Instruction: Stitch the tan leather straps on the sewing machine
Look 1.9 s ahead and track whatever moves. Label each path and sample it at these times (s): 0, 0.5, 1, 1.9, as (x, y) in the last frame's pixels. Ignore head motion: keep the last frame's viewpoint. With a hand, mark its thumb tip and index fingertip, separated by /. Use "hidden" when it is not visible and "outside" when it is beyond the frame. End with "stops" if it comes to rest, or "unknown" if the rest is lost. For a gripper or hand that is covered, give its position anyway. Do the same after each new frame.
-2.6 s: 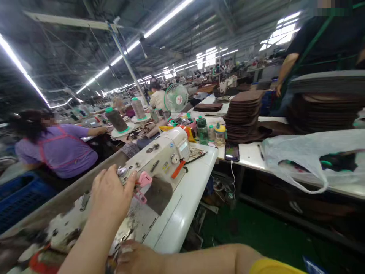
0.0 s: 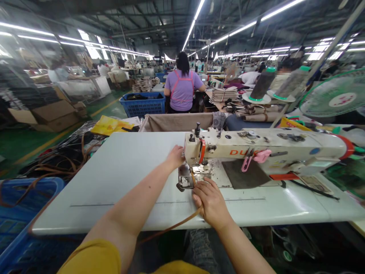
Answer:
right hand: (194, 193)/(191, 192) (194, 195)/(191, 194) (194, 196)/(190, 194) (193, 200)/(193, 201)

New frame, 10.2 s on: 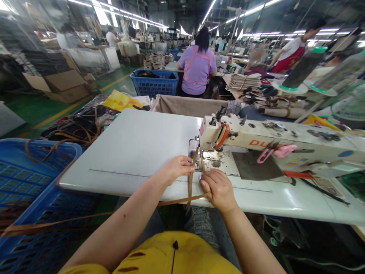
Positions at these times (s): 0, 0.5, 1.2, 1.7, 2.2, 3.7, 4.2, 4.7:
left hand: (199, 169)/(193, 161) (199, 177)/(194, 169) (198, 184)/(193, 167) (197, 186)/(192, 167) (196, 182)/(192, 168) (181, 156)/(178, 154) unknown
right hand: (203, 180)/(200, 180) (203, 180)/(200, 179) (203, 180)/(201, 179) (203, 180)/(201, 179) (202, 180)/(201, 180) (194, 185)/(204, 183) stops

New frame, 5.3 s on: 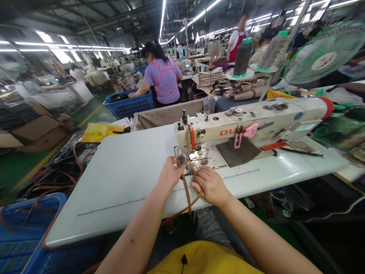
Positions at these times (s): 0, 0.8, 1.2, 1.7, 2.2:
left hand: (185, 165)/(176, 157) (180, 187)/(178, 179) (179, 186)/(178, 178) (180, 184)/(179, 179) (184, 189)/(177, 173)

